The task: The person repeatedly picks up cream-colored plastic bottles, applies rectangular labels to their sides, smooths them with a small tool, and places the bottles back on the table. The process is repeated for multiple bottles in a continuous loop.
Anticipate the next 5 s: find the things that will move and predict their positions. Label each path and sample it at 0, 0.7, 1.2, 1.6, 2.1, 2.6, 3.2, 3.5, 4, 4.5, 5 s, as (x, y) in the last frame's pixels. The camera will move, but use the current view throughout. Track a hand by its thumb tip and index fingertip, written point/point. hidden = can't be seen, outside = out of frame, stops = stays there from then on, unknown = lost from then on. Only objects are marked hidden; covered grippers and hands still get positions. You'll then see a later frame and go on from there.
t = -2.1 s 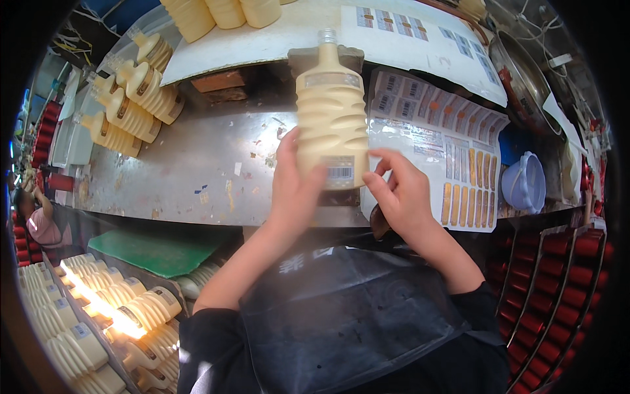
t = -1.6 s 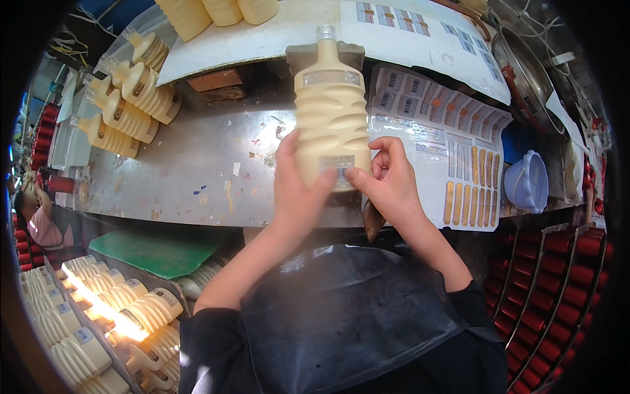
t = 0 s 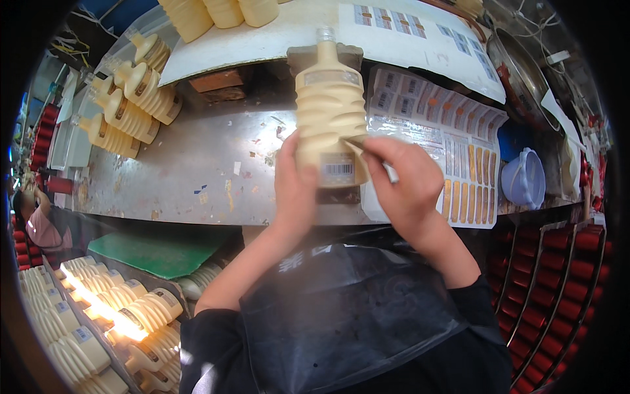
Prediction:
flat brown scraper: (362, 151) (324, 183) (348, 167) (376, 171) (362, 172) (332, 190) (380, 191) (418, 220) (431, 232) (442, 243) (418, 217)
gold strip label: (447, 200) (447, 200) (447, 200) (447, 200) (447, 200) (447, 200) (447, 200) (447, 199) (446, 196) (434, 213) (376, 161)
left hand: (315, 165)/(296, 132) (302, 147)/(292, 128) (298, 152)/(295, 134) (336, 173)/(295, 133) (331, 191)/(302, 138) (319, 179)/(288, 138) (319, 176)/(289, 132) (319, 176)/(303, 137) (319, 181)/(293, 136) (346, 194)/(340, 163) (363, 162)/(372, 142)
right hand: (366, 164)/(361, 150) (350, 199)/(336, 187) (355, 180)/(358, 162) (375, 168)/(383, 149) (368, 164)/(373, 145) (352, 198)/(352, 187) (389, 186)/(380, 171) (424, 185)/(423, 193) (437, 227)/(441, 211) (436, 210)/(427, 206) (395, 170)/(383, 135)

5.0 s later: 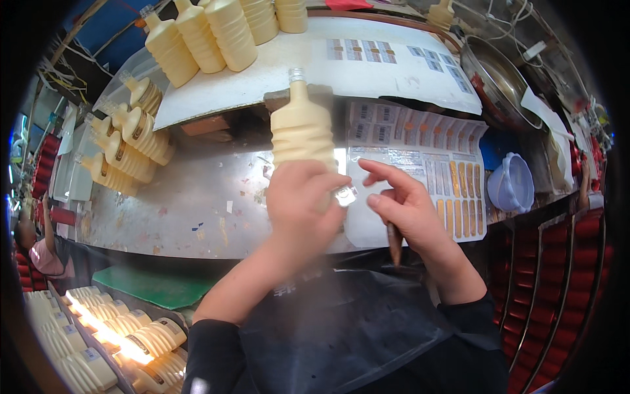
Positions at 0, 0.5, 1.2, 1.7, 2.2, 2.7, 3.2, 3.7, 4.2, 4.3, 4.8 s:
cream ribbed bottle: (303, 145) (303, 145) (306, 154) (309, 158) (308, 157) (309, 155) (312, 156) (310, 157) (311, 159) (311, 161) (311, 154)
flat brown scraper: (395, 240) (349, 165) (357, 150) (346, 168) (347, 166) (352, 163) (357, 159) (347, 168) (351, 165) (356, 165) (343, 159)
gold strip label: (345, 195) (303, 122) (303, 122) (304, 124) (305, 124) (305, 124) (307, 124) (304, 127) (305, 127) (305, 128) (306, 121)
left hand: (338, 195)/(343, 178) (290, 119)/(281, 127) (275, 118)/(273, 114) (297, 118)/(287, 115) (299, 118)/(287, 116) (300, 118)/(286, 115) (298, 118)/(285, 116) (273, 119)/(290, 120) (273, 123)/(291, 119) (283, 131)/(292, 126) (319, 145)/(292, 126)
right hand: (368, 200)/(356, 168) (329, 119)/(331, 128) (332, 109)/(331, 114) (322, 120)/(320, 113) (322, 118)/(318, 113) unknown

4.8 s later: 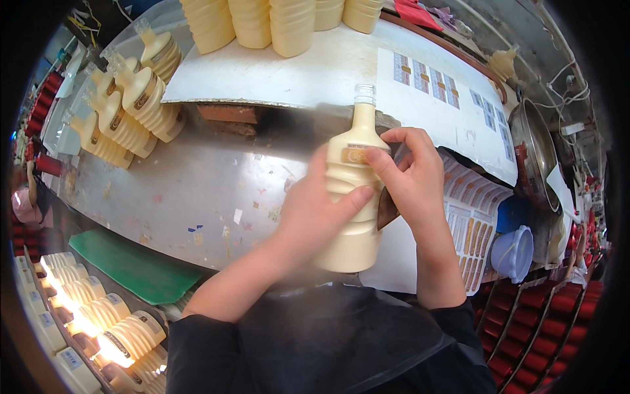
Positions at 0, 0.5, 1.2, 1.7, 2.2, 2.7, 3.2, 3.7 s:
flat brown scraper: (387, 207) (382, 205) (393, 200) (405, 227) (396, 228) (390, 217) (389, 217) (387, 170)
gold strip label: (364, 156) (368, 156) (369, 158) (353, 159) (351, 160) (350, 161) (351, 161) (346, 159)
left hand: (369, 188)/(338, 147) (371, 190)/(336, 147) (368, 189)/(336, 144) (341, 184)/(332, 149) (338, 185)/(333, 150) (317, 138)/(336, 146) stops
right hand: (371, 154)/(388, 140) (362, 150)/(390, 144) (385, 145)/(397, 142) (402, 167)/(379, 161) (392, 168)/(375, 151) (380, 155)/(365, 146) (380, 157)/(366, 147) (400, 165)/(401, 145)

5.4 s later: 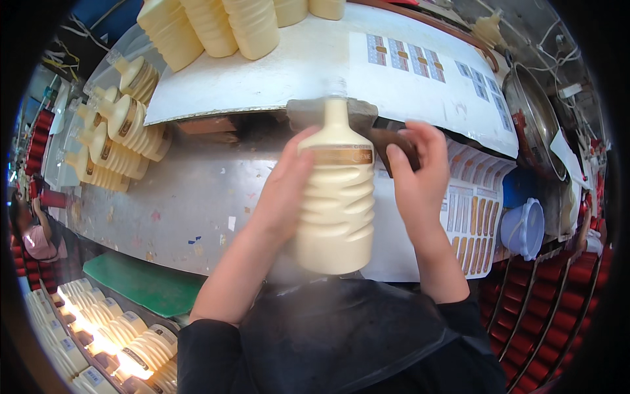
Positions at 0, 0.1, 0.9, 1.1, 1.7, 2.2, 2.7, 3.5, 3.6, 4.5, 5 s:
flat brown scraper: (391, 148) (374, 172) (316, 164) (342, 160) (383, 118) (384, 131) (367, 130) (377, 127) (357, 123) (375, 129) (379, 149)
left hand: (302, 142)/(320, 130) (296, 139)/(321, 131) (270, 136)/(327, 129) (302, 139)/(327, 129) (312, 134)/(316, 126) (307, 139)/(317, 129) (312, 148)/(321, 133) (284, 134)/(324, 129) (278, 133)/(326, 128) (311, 141)/(322, 132) (324, 190)/(301, 142)
right hand: (386, 150)/(393, 128) (369, 175)/(376, 163) (331, 199)/(315, 177) (349, 167)/(348, 145) (387, 119)/(396, 103) (389, 124)/(398, 109) (376, 117)/(382, 98) (384, 114)/(389, 95) (364, 110)/(371, 90) (378, 120)/(385, 99) (388, 137)/(392, 116)

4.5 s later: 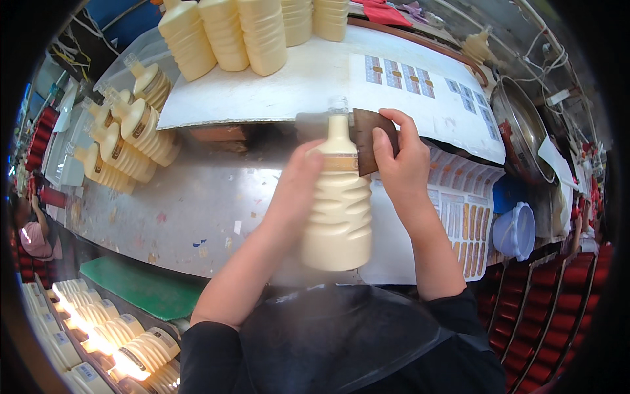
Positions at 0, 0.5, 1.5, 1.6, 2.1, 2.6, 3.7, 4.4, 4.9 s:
flat brown scraper: (372, 140) (376, 158) (425, 136) (430, 155) (436, 185) hidden (373, 283) stops
gold strip label: (338, 164) (335, 160) (330, 164) (331, 165) (334, 158) (338, 152) stops
rectangular label with gold emblem: (425, 83) (425, 83) (427, 83) (435, 94) (440, 131) (335, 250) (337, 244) stops
left hand: (316, 151)/(324, 144) (326, 195)/(306, 151) (329, 212)/(292, 158) (336, 210)/(294, 158) (323, 234)/(288, 185) (316, 252)/(294, 200) (325, 237)/(299, 199) (312, 235)/(298, 201) (311, 236)/(299, 201)
right hand: (375, 132)/(381, 114) (384, 147)/(387, 129) (432, 109)/(426, 103) (436, 123)/(431, 119) (435, 150)/(433, 140) (371, 265)/(359, 260) (349, 242)/(362, 213) (352, 240)/(356, 216) (357, 238)/(357, 215)

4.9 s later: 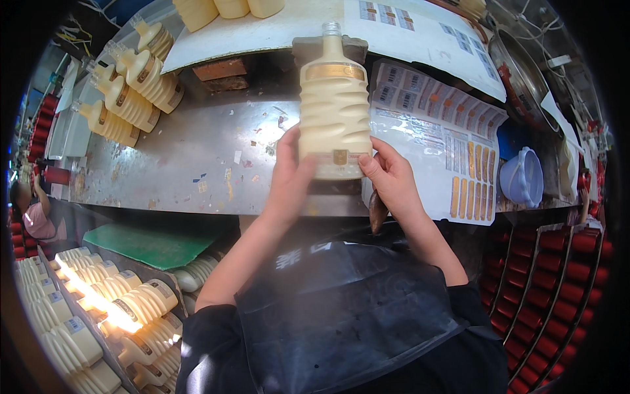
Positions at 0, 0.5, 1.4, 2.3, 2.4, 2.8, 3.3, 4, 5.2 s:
flat brown scraper: (377, 211) (392, 208) (386, 221) (386, 193) (385, 168) (385, 178) (374, 167) (338, 189) (354, 185)
rectangular label with gold emblem: (339, 158) (342, 157) (334, 157) (338, 157) (338, 157) (338, 157) (346, 158) (364, 155) (339, 159)
left hand: (311, 155)/(299, 127) (330, 180)/(293, 130) (321, 179)/(296, 136) (312, 158)/(296, 135) (315, 158)/(297, 134) (332, 179)/(303, 137) (341, 181)/(311, 136) (346, 176)/(319, 135) (327, 166)/(295, 128)
right hand: (359, 158)/(359, 140) (384, 147)/(368, 148) (377, 165)/(365, 145) (385, 148)/(371, 144) (394, 148)/(381, 140) (389, 169)/(395, 158) (386, 160)/(389, 137) (369, 202)/(353, 186) (368, 171)/(372, 156)

